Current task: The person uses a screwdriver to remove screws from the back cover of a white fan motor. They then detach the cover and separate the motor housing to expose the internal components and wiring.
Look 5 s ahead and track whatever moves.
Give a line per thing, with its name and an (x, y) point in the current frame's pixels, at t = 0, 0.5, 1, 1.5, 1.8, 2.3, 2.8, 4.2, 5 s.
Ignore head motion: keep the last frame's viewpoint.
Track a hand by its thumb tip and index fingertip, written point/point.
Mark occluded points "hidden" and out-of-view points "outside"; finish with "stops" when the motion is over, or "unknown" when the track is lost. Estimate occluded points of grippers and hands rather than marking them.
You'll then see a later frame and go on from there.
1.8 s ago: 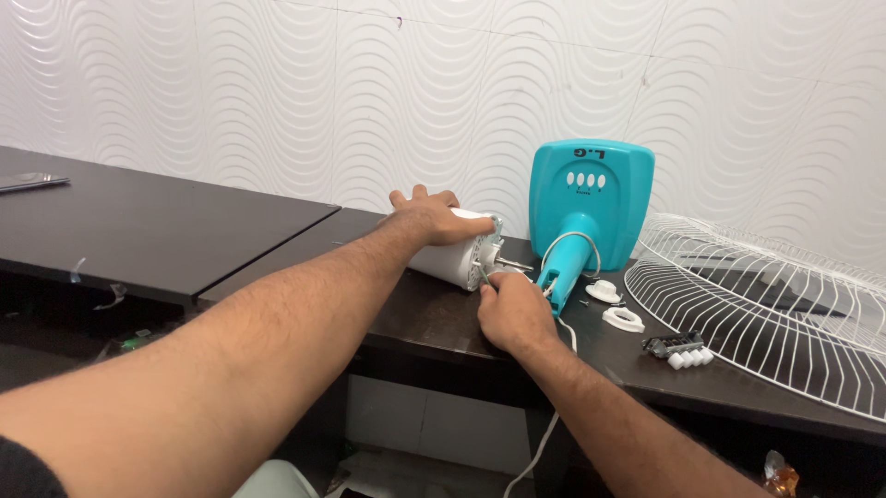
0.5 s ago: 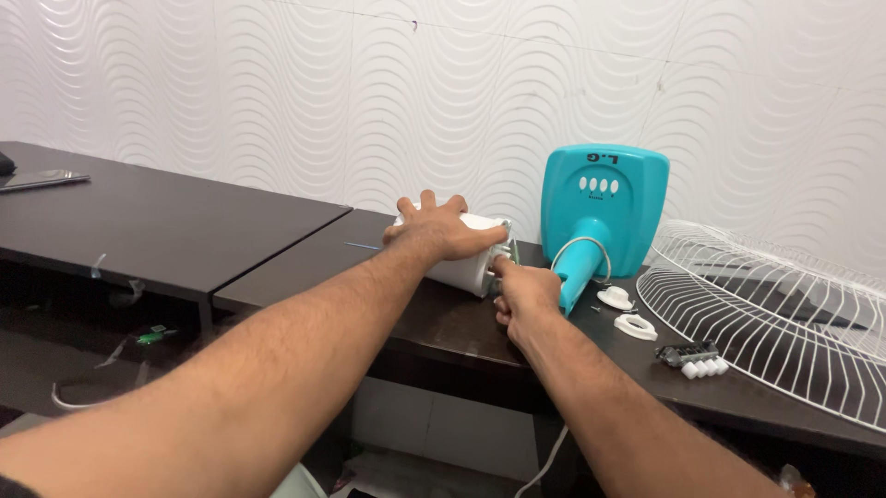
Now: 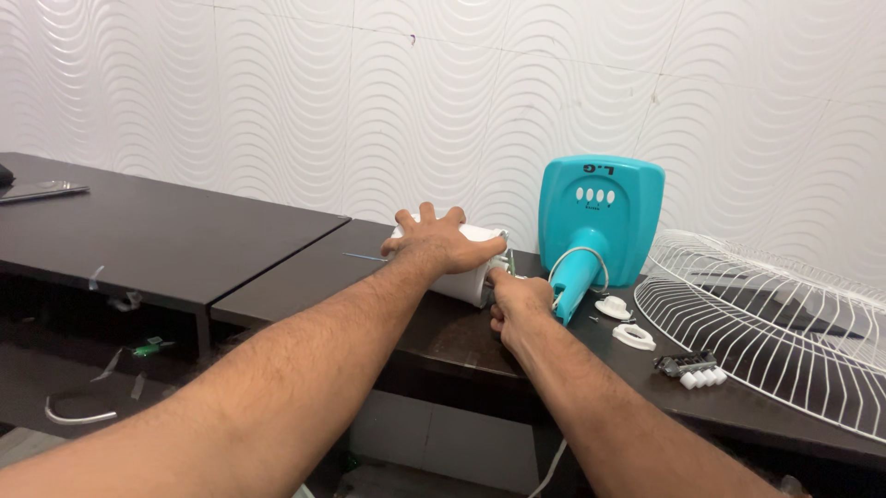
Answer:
small green screwdriver: (509, 263) (509, 263) (506, 265) (512, 266) (510, 265) (510, 265) (513, 266) (511, 267) (535, 257)
right hand: (489, 271)/(496, 285) (488, 273)/(495, 288) (490, 269)/(493, 290) (491, 274)/(493, 289) (491, 267)/(493, 292) (493, 271)/(488, 293) (494, 269)/(495, 287) (490, 276)/(488, 293) (518, 244)/(515, 263)

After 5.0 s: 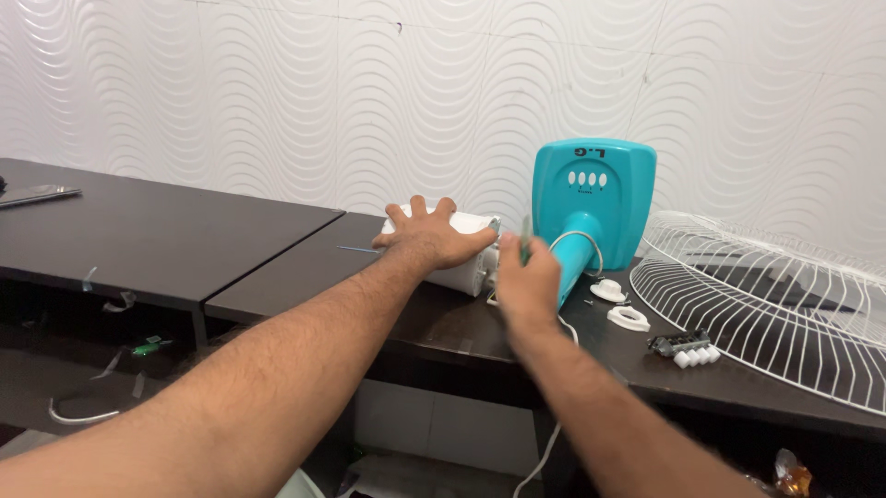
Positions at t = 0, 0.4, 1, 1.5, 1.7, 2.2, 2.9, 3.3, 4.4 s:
small green screwdriver: (525, 245) (610, 262) (602, 275) (597, 279) (602, 272) (593, 191) (536, 207) (537, 246) (534, 227)
left hand: (491, 238)/(449, 211) (489, 239)/(450, 211) (488, 236)/(449, 210) (486, 235)/(450, 211) (487, 235)/(451, 210) (486, 213)/(454, 202) (469, 213)/(446, 201) (487, 235)/(452, 209) (461, 253)/(475, 243)
right hand: (507, 233)/(506, 252) (604, 275)/(605, 277) (599, 289)/(611, 293) (596, 295)/(601, 297) (606, 285)/(619, 295) (589, 205)/(586, 214) (534, 218)/(530, 216) (524, 255)/(542, 259) (528, 235)/(524, 226)

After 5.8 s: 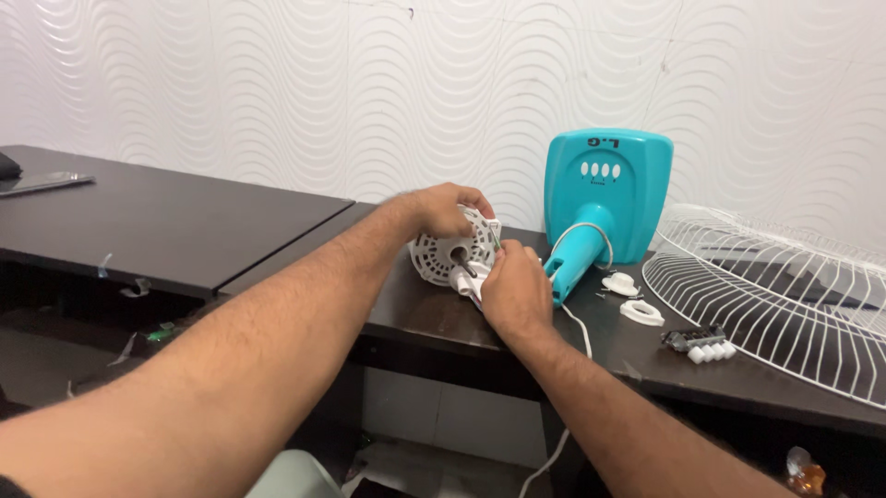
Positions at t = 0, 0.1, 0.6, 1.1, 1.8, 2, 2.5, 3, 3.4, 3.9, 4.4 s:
white fan motor: (451, 246) (452, 247) (448, 250) (446, 248) (456, 244) (456, 244) (456, 244) (454, 244) (451, 247) (447, 244) (431, 230)
small green screwdriver: (497, 242) (496, 241) (491, 238) (485, 233) (506, 233) (505, 231) (504, 230) (537, 214) (501, 226) (516, 217) (490, 224)
left hand: (466, 238)/(492, 221) (462, 239)/(487, 221) (460, 231)/(481, 220) (471, 244)/(485, 221) (480, 206)/(488, 200) (483, 181)/(490, 181) (461, 239)/(485, 212) (452, 231)/(473, 209) (456, 238)/(475, 210) (474, 245)/(476, 217) (433, 210)/(412, 188)
right hand: (499, 252)/(501, 250) (499, 250)/(502, 246) (489, 251)/(495, 251) (482, 244)/(483, 249) (509, 243)/(509, 246) (509, 242)/(506, 247) (513, 241)/(508, 249) (536, 226)/(559, 242) (478, 249)/(495, 223) (504, 229)/(510, 209) (495, 231)/(494, 229)

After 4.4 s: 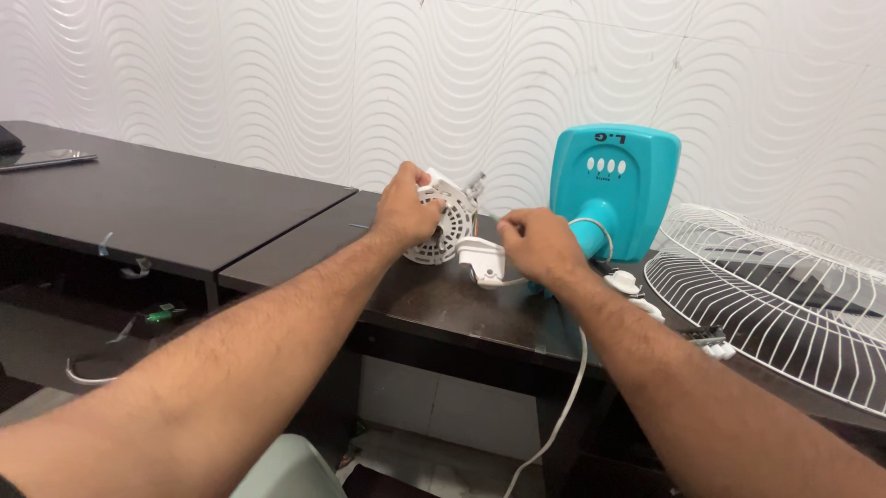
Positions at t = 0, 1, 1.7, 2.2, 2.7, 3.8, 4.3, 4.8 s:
left hand: (442, 202)/(421, 180) (445, 206)/(423, 189) (448, 208)/(427, 191) (454, 212)/(434, 194) (463, 217)/(447, 193) (455, 189)/(420, 202) stops
right hand: (503, 225)/(503, 224) (486, 229)/(486, 237) (494, 228)/(485, 250) (494, 232)/(488, 246) (493, 229)/(493, 222) (505, 227)/(500, 219) (491, 232)/(482, 233) (493, 232)/(484, 241)

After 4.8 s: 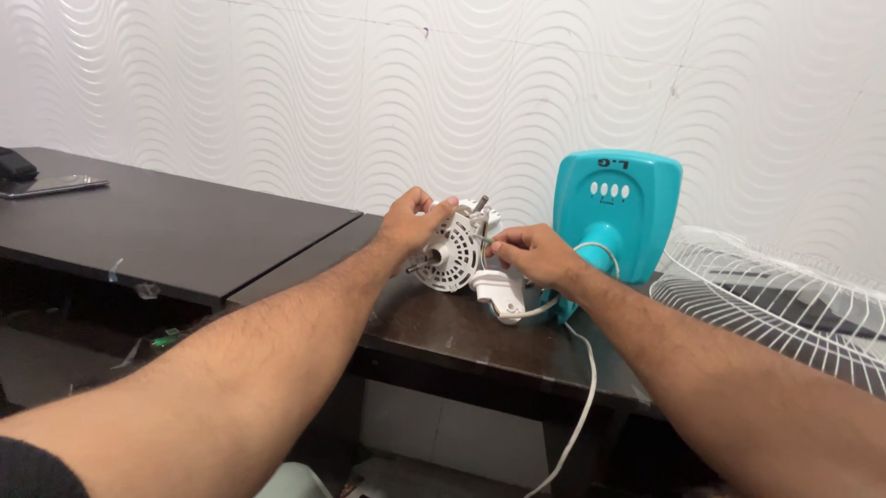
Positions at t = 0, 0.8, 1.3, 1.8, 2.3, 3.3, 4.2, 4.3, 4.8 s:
small green screwdriver: (489, 242) (499, 239) (508, 241) (516, 246) (514, 249) (502, 259) hidden hidden hidden
left hand: (455, 202)/(428, 217) (460, 204)/(428, 218) (468, 210)/(430, 220) (484, 214)/(445, 213) (483, 210)/(447, 215) (443, 200)/(419, 224) (462, 205)/(428, 220) (465, 203)/(428, 217) (463, 201)/(427, 208)
right hand: (497, 249)/(488, 257) (504, 246)/(496, 253) (514, 248)/(510, 242) (524, 255)/(521, 251) (523, 257)/(519, 255) (514, 265)/(506, 271) (491, 265)/(501, 278) (491, 266)/(501, 277) (485, 263)/(504, 272)

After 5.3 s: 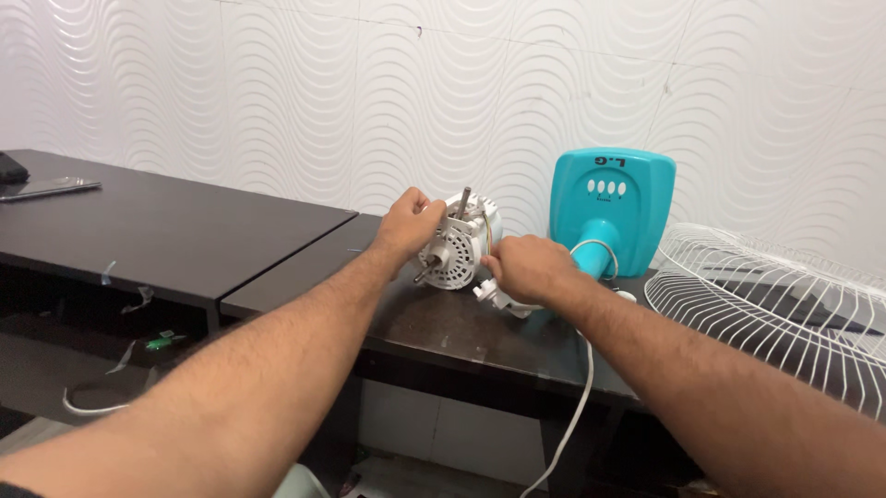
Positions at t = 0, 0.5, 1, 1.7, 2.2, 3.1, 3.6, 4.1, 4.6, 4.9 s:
white fan motor: (458, 245) (466, 245) (461, 242) (438, 243) (444, 248) (438, 238) (459, 249) (454, 243) (448, 245) (440, 245)
small green screwdriver: hidden hidden (491, 255) (513, 220) hidden hidden (481, 246) (468, 244) (453, 246) hidden
left hand: (442, 208)/(429, 217) (463, 208)/(465, 208) (482, 235)/(450, 214) (429, 204)/(407, 226) (450, 265)/(475, 216) (427, 257)/(432, 187) (456, 265)/(450, 228) (447, 274)/(427, 198) (447, 279)/(431, 196) (445, 279)/(427, 204)
right hand: (484, 262)/(499, 270) (482, 268)/(491, 272) (495, 260)/(501, 261) (514, 223)/(514, 236) (500, 222)/(496, 245) (485, 234)/(485, 238) (490, 251)/(490, 245) (479, 247)/(484, 241) (465, 246)/(467, 239) (456, 244)/(455, 229)

